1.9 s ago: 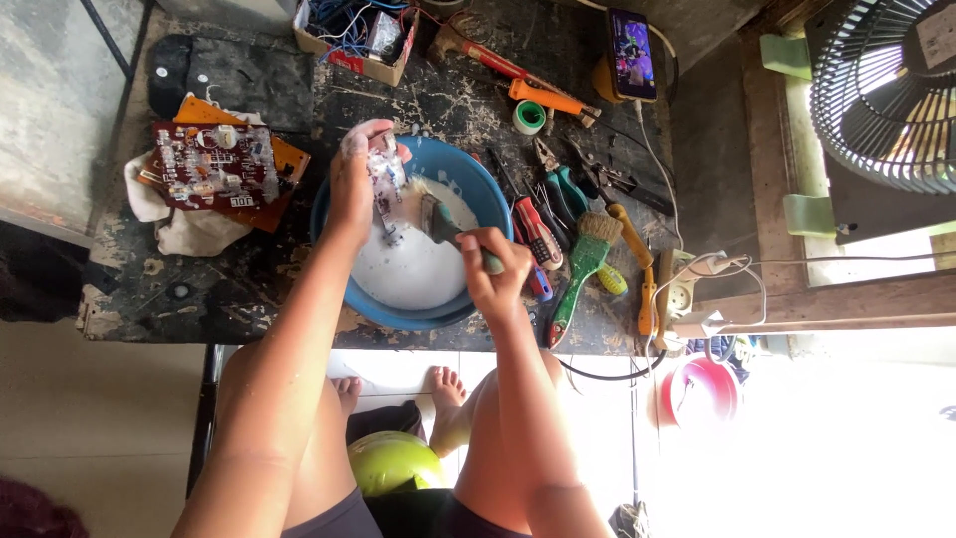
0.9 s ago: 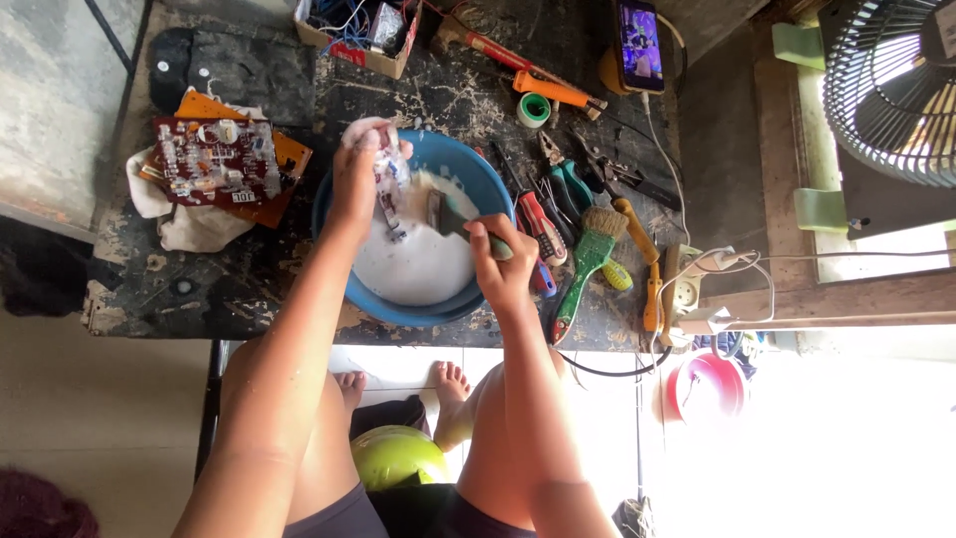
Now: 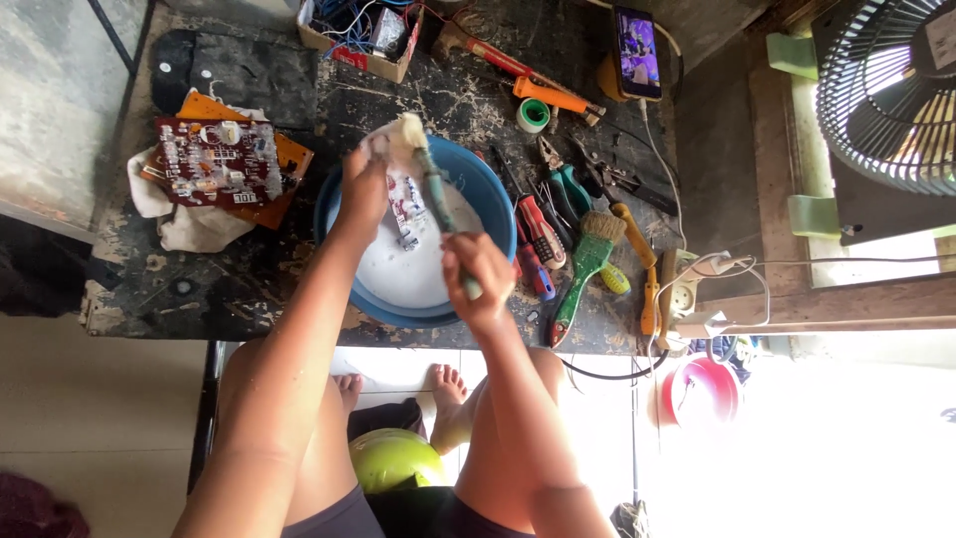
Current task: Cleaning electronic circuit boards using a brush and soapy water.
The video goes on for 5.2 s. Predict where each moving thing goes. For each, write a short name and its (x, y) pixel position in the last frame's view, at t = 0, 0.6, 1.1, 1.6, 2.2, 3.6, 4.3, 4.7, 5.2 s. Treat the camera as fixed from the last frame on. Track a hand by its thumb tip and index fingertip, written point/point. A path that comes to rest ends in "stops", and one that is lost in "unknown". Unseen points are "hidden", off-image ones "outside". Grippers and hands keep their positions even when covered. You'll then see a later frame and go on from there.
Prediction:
paintbrush with worn gray-green handle: (436, 197) (452, 193) (429, 200) (454, 214) (472, 194) (469, 239) (427, 220) (422, 227) (425, 237)
left hand: (370, 149)/(391, 149) (371, 158)/(389, 146) (382, 168)/(385, 154) (378, 151)/(397, 131) (378, 143)/(395, 127) (392, 156)/(407, 124) (384, 164)/(396, 121) stops
right hand: (446, 254)/(440, 242) (470, 254)/(459, 240) (450, 250)/(443, 238) (485, 245)/(470, 239) (500, 233)/(484, 229) (509, 231)/(495, 238) (453, 261)/(445, 260) (444, 265)/(438, 264) (446, 253)/(440, 259)

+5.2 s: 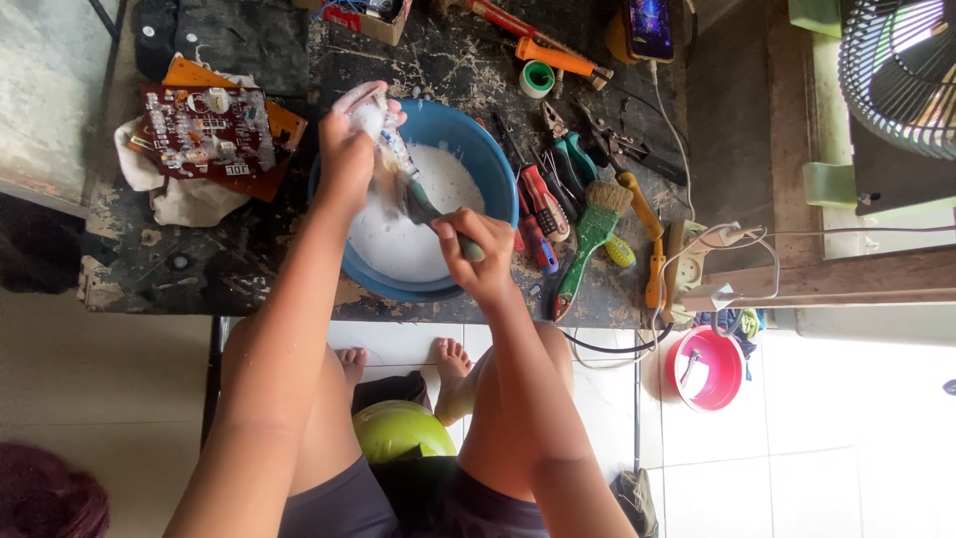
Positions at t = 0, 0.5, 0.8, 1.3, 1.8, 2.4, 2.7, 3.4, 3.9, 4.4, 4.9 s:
small narrow dark red circuit board: (396, 152) (395, 159) (391, 159) (385, 152) (377, 172) (370, 172) (378, 179) (378, 184) (378, 175) (373, 173) (368, 178)
paintbrush with worn gray-green handle: (423, 208) (458, 206) (452, 195) (469, 212) (475, 203) (438, 203) (434, 191) (440, 183) (429, 191) stops
left hand: (377, 128)/(388, 88) (379, 125)/(390, 88) (378, 134)/(391, 90) (370, 129)/(371, 94) (359, 103)/(356, 106) (360, 128)/(372, 131) (370, 152)/(385, 118) (370, 159)/(402, 103) (374, 154)/(408, 105) stops
right hand: (445, 224)/(438, 231) (487, 205)/(474, 210) (481, 203)/(469, 208) (503, 199)/(492, 207) (500, 195)/(491, 206) (477, 210)/(462, 215) (469, 218)/(457, 216) (479, 217)/(463, 212) (451, 200)/(445, 202) (468, 212)/(455, 212) (485, 225)/(466, 223)

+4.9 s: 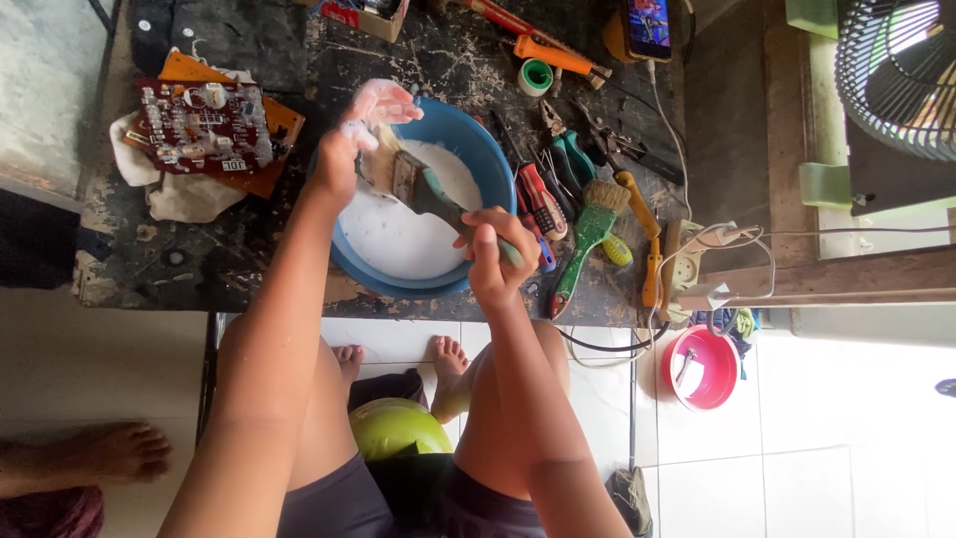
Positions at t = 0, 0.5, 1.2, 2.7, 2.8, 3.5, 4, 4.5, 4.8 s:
small narrow dark red circuit board: (367, 173) (360, 173) (385, 169) (379, 170) (379, 169) (389, 155) (381, 150) (378, 139) (378, 140)
paintbrush with worn gray-green handle: (432, 193) (425, 195) (467, 200) (434, 200) (448, 189) (441, 180) (429, 188) stops
left hand: (373, 146)/(410, 104) (370, 137)/(407, 108) (383, 115)/(406, 125) (371, 105)/(386, 120) (358, 99)/(374, 123) (389, 101)/(376, 130) (374, 105)/(378, 107) (366, 100)/(373, 97) (358, 108)/(370, 91)
right hand: (484, 222)/(465, 219) (490, 224)/(469, 223) (499, 190)/(488, 200) (464, 197)/(457, 202) (475, 196)/(467, 198) (465, 233)/(455, 222) (445, 222)/(440, 220) (448, 212)/(440, 213) (450, 208)/(442, 209)

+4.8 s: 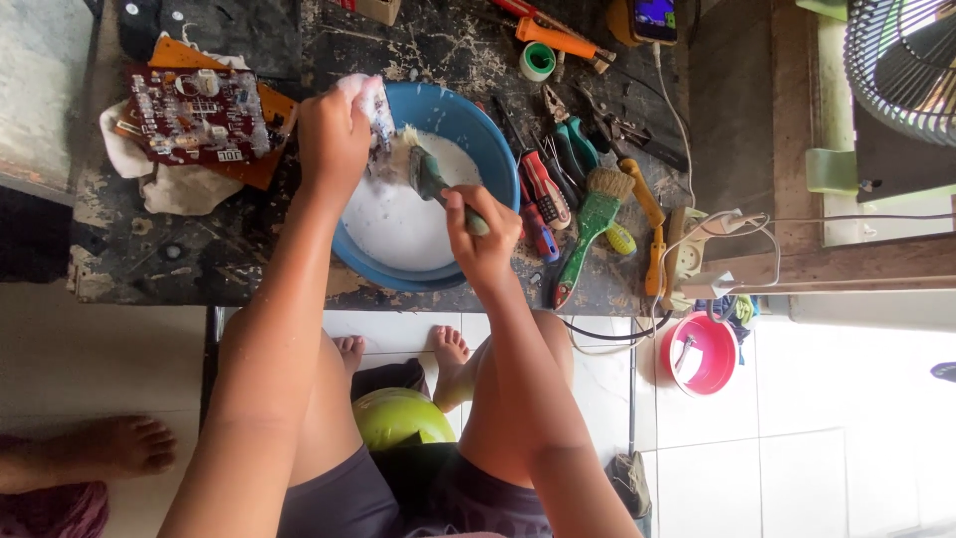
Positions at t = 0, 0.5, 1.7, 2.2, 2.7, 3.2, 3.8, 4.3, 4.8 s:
small narrow dark red circuit board: (379, 127) (382, 142) (377, 143) (375, 127) (379, 133) (385, 145) (389, 141) (397, 155) (394, 163)
paintbrush with worn gray-green handle: (432, 178) (440, 158) (404, 175) (413, 198) (448, 187) (444, 163) (462, 183) (441, 149) (410, 153)
left hand: (359, 94)/(370, 75) (359, 88)/(363, 101) (353, 94)/(362, 71) (340, 102)/(351, 71) (342, 99)/(354, 68) (351, 106)/(362, 75) (373, 134)/(395, 72) (380, 136)/(393, 93) (377, 135)/(386, 104)
right hand: (456, 197)/(447, 198) (467, 203)/(457, 198) (426, 238)/(420, 231) (431, 223)/(425, 228) (463, 211)/(456, 217) (469, 192)/(457, 189) (483, 180)/(479, 193) (456, 208)/(452, 194) (434, 216)/(430, 205)

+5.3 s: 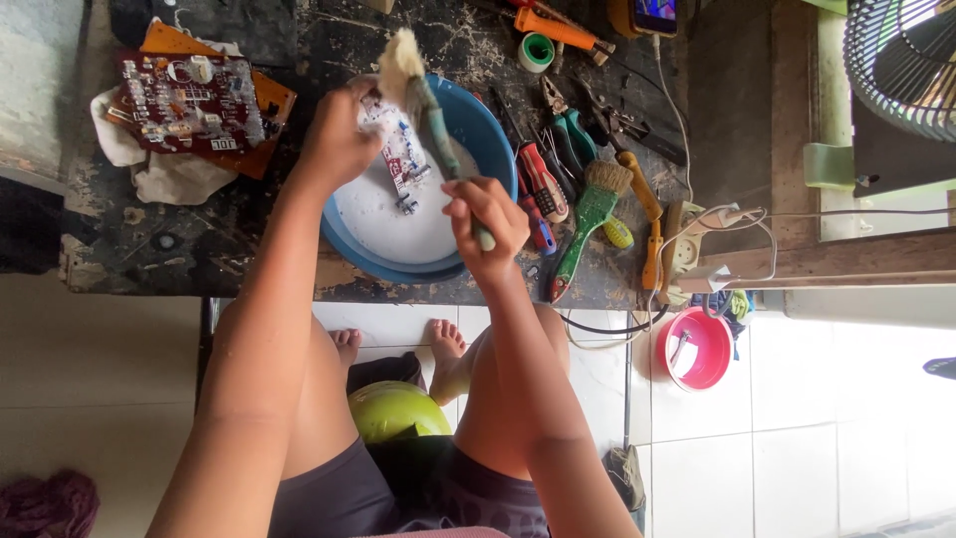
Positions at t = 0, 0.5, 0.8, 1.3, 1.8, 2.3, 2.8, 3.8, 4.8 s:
small narrow dark red circuit board: (397, 146) (404, 137) (404, 136) (401, 140) (394, 154) (393, 144) (383, 120) (382, 118) (385, 126)
paintbrush with worn gray-green handle: (435, 134) (396, 143) (398, 142) (449, 118) (426, 151) (438, 150) (429, 183) (448, 182) (466, 194)
left hand: (378, 132)/(393, 102) (377, 125)/(392, 99) (383, 121)/(391, 103) (382, 128)/(398, 92) (390, 123)/(397, 93) (374, 112)/(387, 73) (354, 85)/(368, 70) (350, 84)/(367, 67) (353, 80)/(365, 63)
right hand: (449, 203)/(445, 188) (430, 214)/(423, 198) (433, 208)/(425, 194) (460, 190)/(454, 175) (461, 203)/(452, 194) (465, 204)/(456, 194) (454, 208)/(445, 212) (481, 190)/(467, 196) (511, 172)/(493, 186)

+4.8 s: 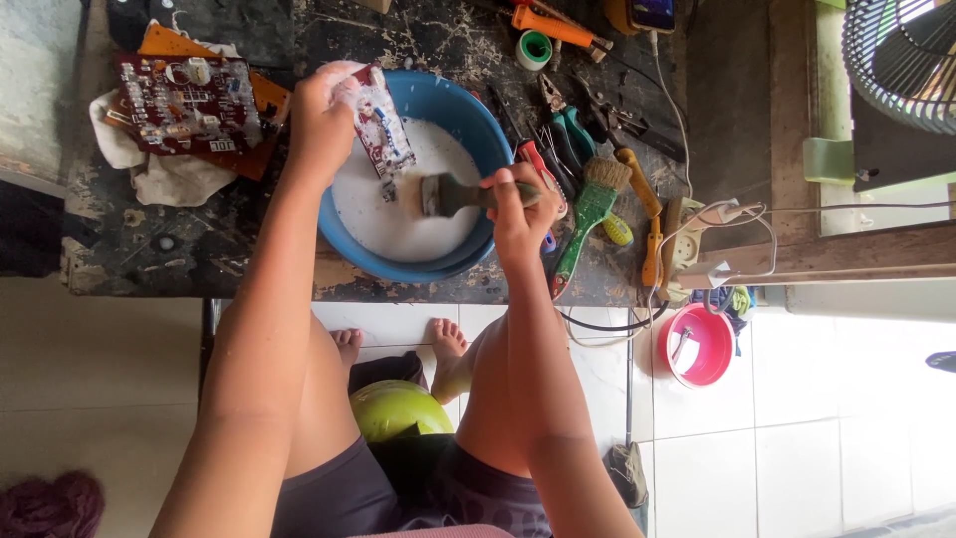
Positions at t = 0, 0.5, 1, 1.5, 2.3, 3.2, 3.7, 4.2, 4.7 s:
small narrow dark red circuit board: (381, 127) (390, 121) (394, 122) (393, 136) (413, 167) (433, 160) (427, 171) (426, 170) (468, 144)
paintbrush with worn gray-green handle: (462, 194) (483, 173) (499, 166) (504, 163) (523, 214) (523, 214) hidden hidden hidden
large dark red circuit board: (188, 105) (188, 105) (188, 105) (188, 105) (188, 105) (218, 81) (447, 139) (462, 145) (435, 161)
orange circuit board: (270, 102) (270, 102) (270, 102) (270, 102) (270, 102) (270, 102) (270, 102) (214, 97) (189, 83)
left hand: (348, 81)/(360, 64) (359, 83)/(383, 74) (354, 78)/(368, 77) (365, 105)/(394, 94) (383, 123)/(399, 119) (175, 68)/(163, 77) (402, 142)/(405, 131) (186, 112)/(100, 92) (134, 75)/(90, 45)
right hand: (506, 172)/(488, 186) (519, 163)/(503, 173) (546, 143)/(528, 155) (561, 142)/(550, 150) (419, 177)/(445, 169) (439, 172)/(458, 164) (444, 175)/(458, 167) (442, 179)/(462, 171) (474, 158)/(492, 148)

